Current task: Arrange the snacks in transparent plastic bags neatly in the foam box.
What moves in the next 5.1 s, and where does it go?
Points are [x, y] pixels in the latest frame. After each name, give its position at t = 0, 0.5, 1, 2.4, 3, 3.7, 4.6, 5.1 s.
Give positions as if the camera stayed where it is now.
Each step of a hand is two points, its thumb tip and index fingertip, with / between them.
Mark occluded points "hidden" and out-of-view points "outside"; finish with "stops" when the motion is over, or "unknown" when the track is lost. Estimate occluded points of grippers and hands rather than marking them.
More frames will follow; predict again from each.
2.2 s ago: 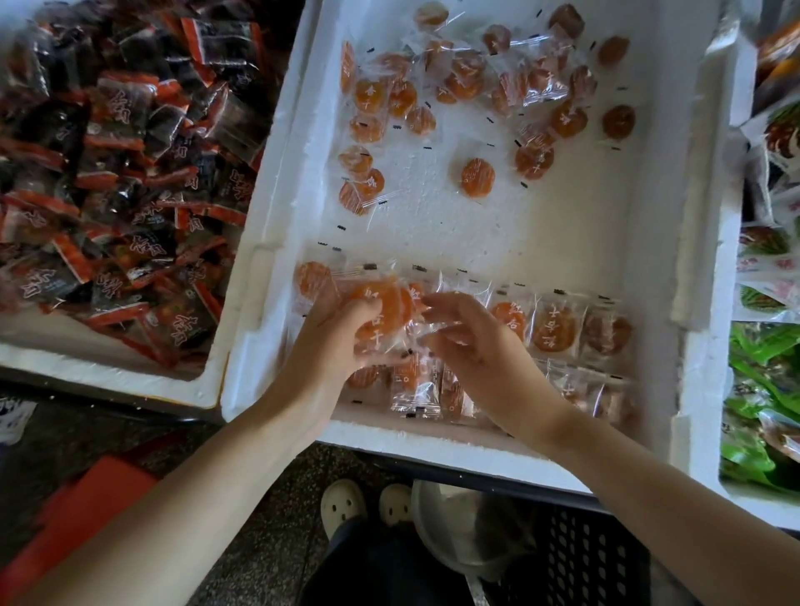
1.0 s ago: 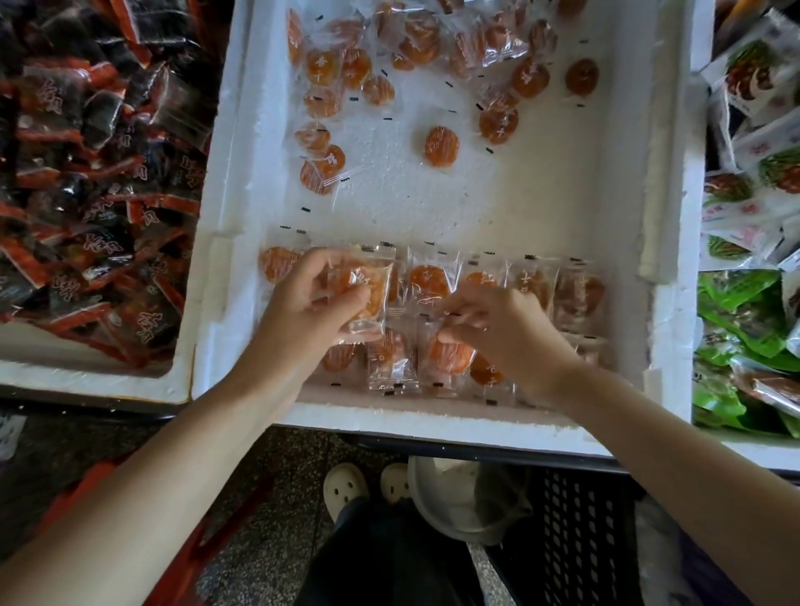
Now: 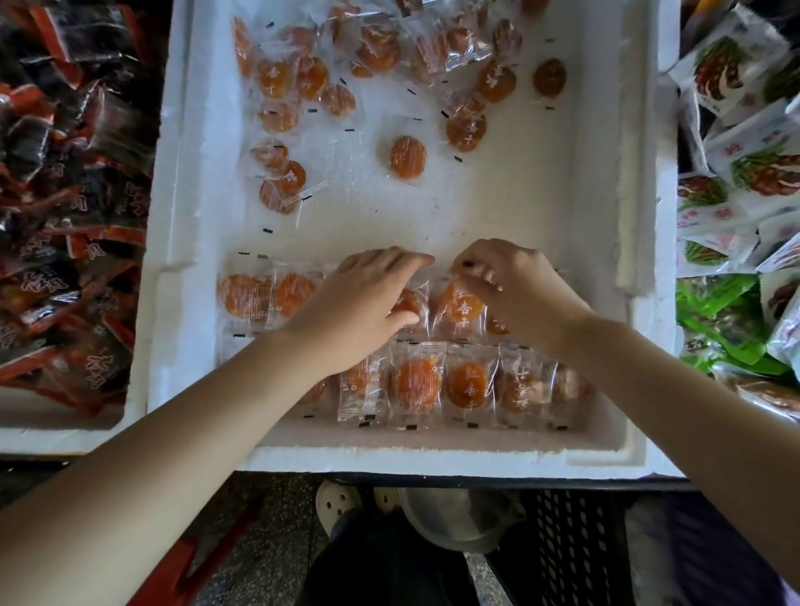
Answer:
clear-wrapped dried apricot: [408, 157] [408, 157] [404, 175] [370, 196] [347, 214] [378, 225] [326, 221] [385, 227]
clear-wrapped dried apricot: hidden hidden hidden [444, 139] [454, 156] [423, 163] [330, 188] [394, 198]
clear-wrapped dried apricot: [465, 107] [465, 107] [465, 107] [465, 107] [465, 107] [465, 107] [465, 107] [531, 269]
clear-wrapped dried apricot: [495, 82] [495, 82] [483, 98] [464, 101] stops
left hand: [423, 307]/[433, 242] [428, 227]/[430, 176] [420, 199]/[411, 142] [376, 144]/[378, 182] [374, 180]/[378, 211] [374, 179]/[394, 195] [370, 185]/[351, 195] [424, 211]/[404, 209]
right hand: [458, 275]/[453, 265] [468, 200]/[465, 156] [456, 151]/[487, 75] [380, 191]/[386, 180] [447, 177]/[445, 114] [437, 179]/[424, 166] [427, 145]/[428, 139] [516, 234]/[506, 233]

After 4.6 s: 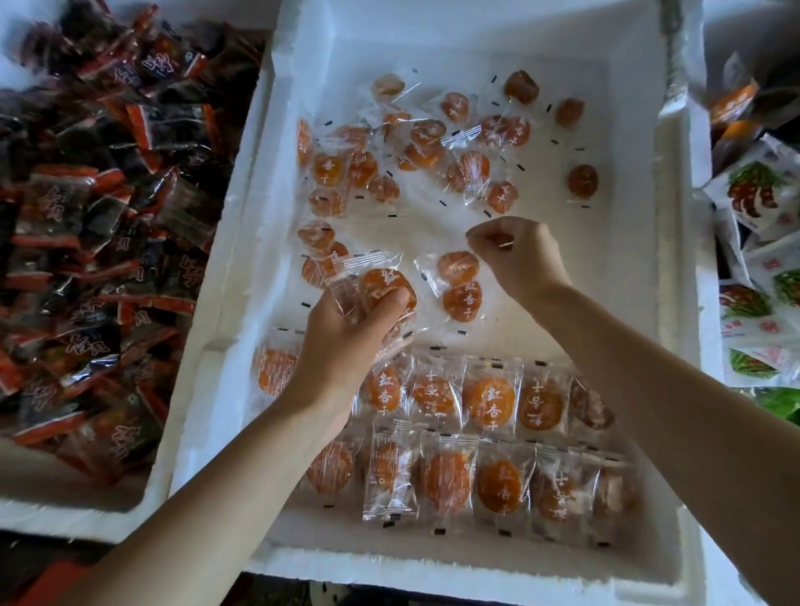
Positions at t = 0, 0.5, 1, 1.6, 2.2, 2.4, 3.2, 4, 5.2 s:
clear-wrapped dried apricot: [372, 312] [431, 324] [434, 337] [384, 333] [463, 366] [480, 383] [423, 442] [145, 469] [192, 505]
clear-wrapped dried apricot: [385, 290] [445, 305] [451, 318] [399, 320] [482, 354] [499, 370] [501, 423] [264, 470] [235, 493]
clear-wrapped dried apricot: [458, 266] [575, 370] [547, 404] stops
clear-wrapped dried apricot: [461, 300] [461, 300] [461, 300] [474, 295] [617, 396] [606, 405] hidden [601, 407] [601, 407]
left hand: [421, 286]/[396, 286] [473, 316]/[449, 305] [472, 331]/[457, 321] [442, 317]/[404, 299] [512, 370]/[483, 342] [527, 391]/[496, 355] [479, 457]/[455, 424] [169, 435]/[172, 404] [206, 448]/[216, 452]
right hand: [467, 237]/[467, 230] [556, 332]/[546, 331] [533, 319]/[531, 294] [461, 298]/[473, 272] [604, 377]/[603, 369] [597, 374]/[586, 364] [464, 459]/[485, 395] [249, 448]/[265, 430] [310, 445]/[308, 442]

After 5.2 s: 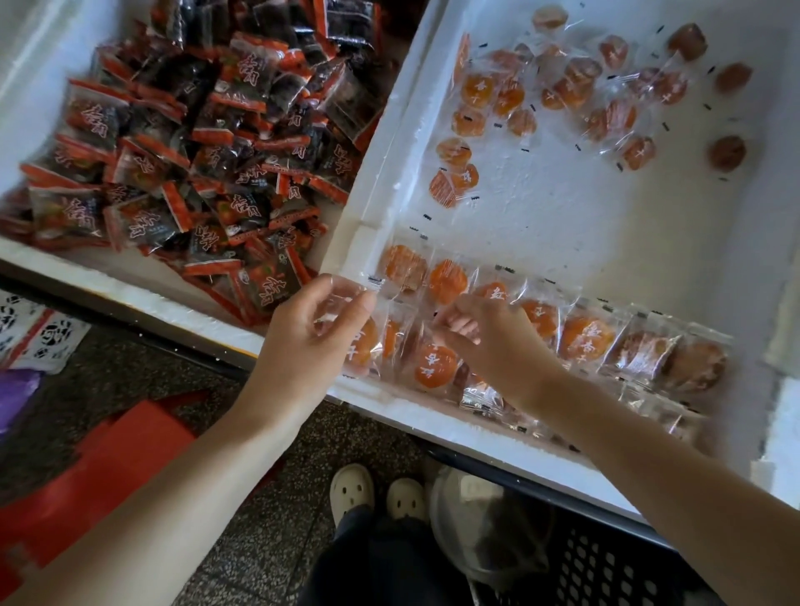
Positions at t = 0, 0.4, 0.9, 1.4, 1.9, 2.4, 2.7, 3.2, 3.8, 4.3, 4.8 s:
clear-wrapped dried apricot: [354, 337] [417, 346] [443, 336] hidden hidden hidden hidden hidden hidden hidden hidden
clear-wrapped dried apricot: hidden [436, 330] [475, 321] [449, 284] stops
clear-wrapped dried apricot: [639, 151] [639, 151] [639, 151] [639, 151] [639, 151] [621, 165] [599, 209] [629, 209] [619, 218] [525, 196] hidden
clear-wrapped dried apricot: [452, 184] [452, 184] [452, 184] [452, 184] [452, 184] [501, 196] [532, 204] [535, 202] [576, 180] [506, 211] [496, 191]
clear-wrapped dried apricot: hidden hidden hidden hidden [666, 90] [666, 90] [666, 90] [666, 90] [666, 90] [613, 154] [599, 180]
left hand: [372, 295]/[376, 302] [449, 362]/[442, 315] [465, 351]/[468, 318] [426, 363]/[439, 312] [466, 241]/[476, 203] [496, 212]/[504, 157] [517, 224]/[547, 183] [539, 202]/[548, 179] [586, 150]/[583, 189] [543, 209]/[540, 193] [524, 183]/[503, 181]
right hand: [431, 328]/[427, 326] [439, 315]/[424, 306] [486, 290]/[483, 289] [442, 236]/[443, 215] [522, 206]/[535, 156] [591, 183]/[624, 130] [580, 219]/[589, 179] [612, 201]/[614, 189] [621, 210]/[624, 202] [584, 162]/[589, 165] [577, 187]/[603, 162]

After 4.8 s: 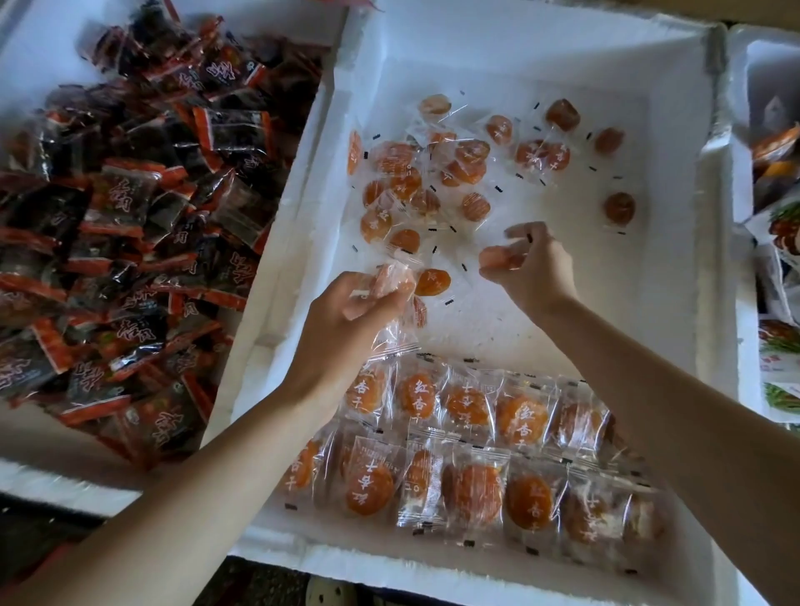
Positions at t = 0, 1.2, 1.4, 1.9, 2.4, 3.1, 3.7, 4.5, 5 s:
clear-wrapped dried apricot: [392, 290] [344, 298] [339, 299] [303, 313] [327, 342] [378, 366] [426, 363] [424, 372] [430, 414]
clear-wrapped dried apricot: [431, 282] [433, 281] [451, 282] [440, 347] [417, 390] hidden hidden hidden hidden
clear-wrapped dried apricot: [499, 259] [360, 301] [354, 307] [315, 324] [343, 375] [531, 333] [525, 421] hidden hidden
left hand: [417, 282]/[398, 279] [373, 296]/[354, 282] [368, 299]/[350, 284] [349, 302]/[315, 270] [356, 343]/[319, 329] [390, 352]/[400, 342] [480, 398]/[443, 351] [459, 376]/[428, 334] [474, 427]/[463, 398]
right hand: [487, 260]/[507, 232] [415, 284]/[446, 250] [434, 281]/[454, 273] [431, 358]/[442, 315] [417, 363]/[420, 347] [529, 300]/[548, 305] [508, 381]/[518, 319] [474, 361]/[480, 337] [529, 380]/[531, 369]

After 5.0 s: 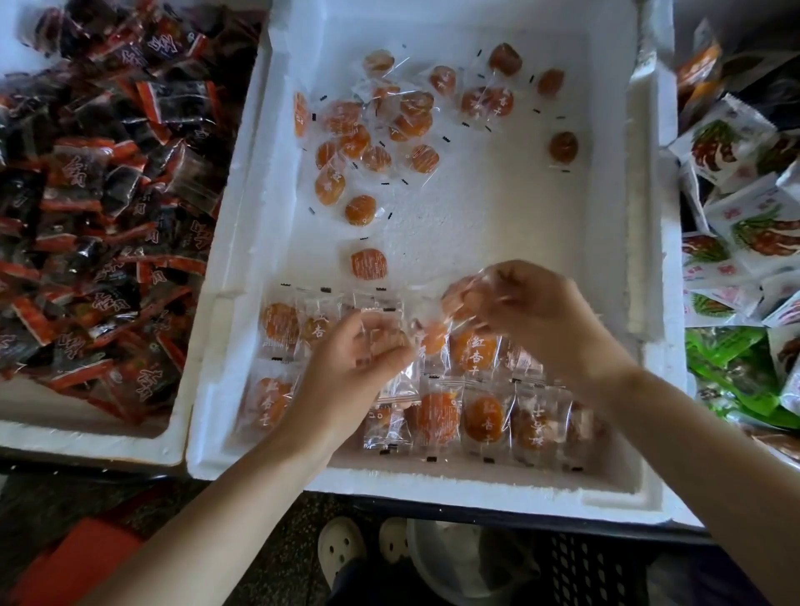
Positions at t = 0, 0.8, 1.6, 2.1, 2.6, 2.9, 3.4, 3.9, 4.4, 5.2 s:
clear-wrapped dried apricot: [385, 347] [424, 338] [485, 340] [486, 342] [427, 337] stops
clear-wrapped dried apricot: [369, 264] [369, 264] [369, 264] [369, 264] [369, 264] [369, 264] [369, 264] [369, 264] [371, 265] [555, 313]
clear-wrapped dried apricot: [360, 209] [360, 209] [360, 209] [360, 209] [360, 209] [363, 214] [363, 199] [326, 208] [285, 234] [407, 269]
clear-wrapped dried apricot: [422, 159] [422, 159] [422, 159] [422, 159] [422, 159] [424, 161] [423, 195] [334, 203] [280, 221] [401, 253]
left hand: [417, 349]/[407, 326] [435, 351]/[424, 305] [498, 360]/[519, 283] [502, 358]/[519, 285] [367, 219]/[368, 177] [373, 236]/[373, 189] [355, 184]/[361, 197] [352, 213]/[352, 200] [310, 229]/[306, 216] [435, 253]/[430, 248]
right hand: [463, 302]/[466, 294] [482, 315]/[484, 295] [540, 324]/[537, 315] [521, 327]/[511, 296] [443, 203]/[452, 146] [403, 191]/[424, 129] [426, 180]/[424, 168] [362, 148]/[363, 143] [366, 271]/[364, 234] [561, 290]/[557, 289]

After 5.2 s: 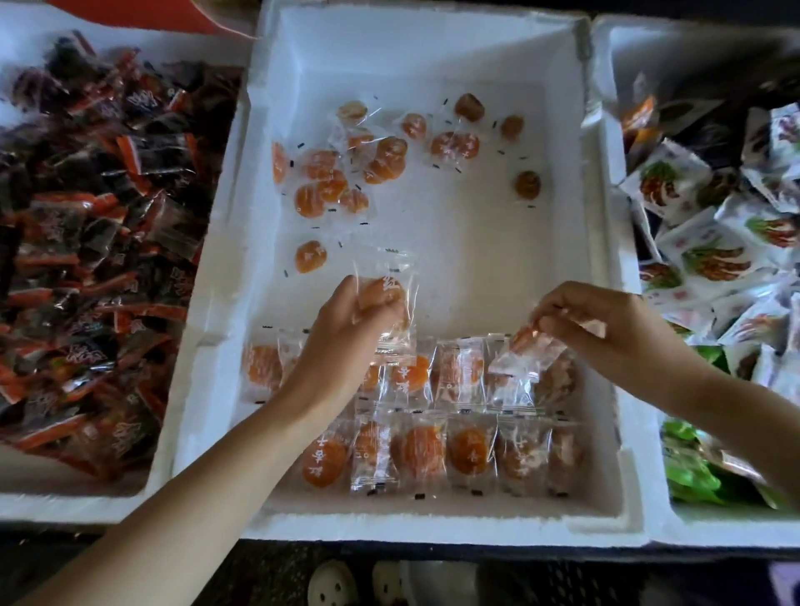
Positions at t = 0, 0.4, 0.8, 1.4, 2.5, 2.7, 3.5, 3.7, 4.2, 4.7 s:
clear-wrapped dried apricot: [530, 346] [561, 432] [560, 452] [564, 451] [564, 451] [564, 451] [564, 451] [564, 451] hidden hidden
clear-wrapped dried apricot: [388, 312] [464, 337] [476, 348] [465, 363] [326, 445] [319, 461] hidden hidden hidden hidden
clear-wrapped dried apricot: [381, 296] [458, 321] [473, 332] [563, 315] [422, 372] [360, 414] [321, 456] [321, 456] hidden hidden
clear-wrapped dried apricot: [526, 185] [526, 185] [526, 185] [526, 185] [526, 185] [526, 185] [526, 185] [527, 182] [439, 236] [446, 237]
clear-wrapped dried apricot: [310, 256] [310, 256] [310, 256] [310, 256] [310, 256] [310, 256] [304, 263] [303, 265] [300, 269] [310, 274]
bunch of clear-wrapped dried apricots: [325, 187] [325, 187] [325, 187] [325, 187] [325, 187] [325, 187] [325, 187] [323, 190] [382, 225] [374, 229]
left hand: [414, 298]/[409, 290] [485, 324]/[476, 322] [500, 348]/[489, 342] [494, 381]/[487, 356] [346, 431]/[352, 396] [292, 449]/[293, 400] [331, 288]/[335, 249] [352, 226]/[352, 185] [401, 224]/[388, 200] [388, 140]/[374, 106]
right hand: [534, 323]/[530, 324] [561, 465]/[560, 428] [555, 422]/[534, 394] [560, 307]/[572, 298] [423, 355]/[419, 349] [357, 388]/[349, 382] [442, 260]/[444, 219] [498, 216]/[519, 166] [438, 211]/[439, 188] [444, 135]/[459, 103]

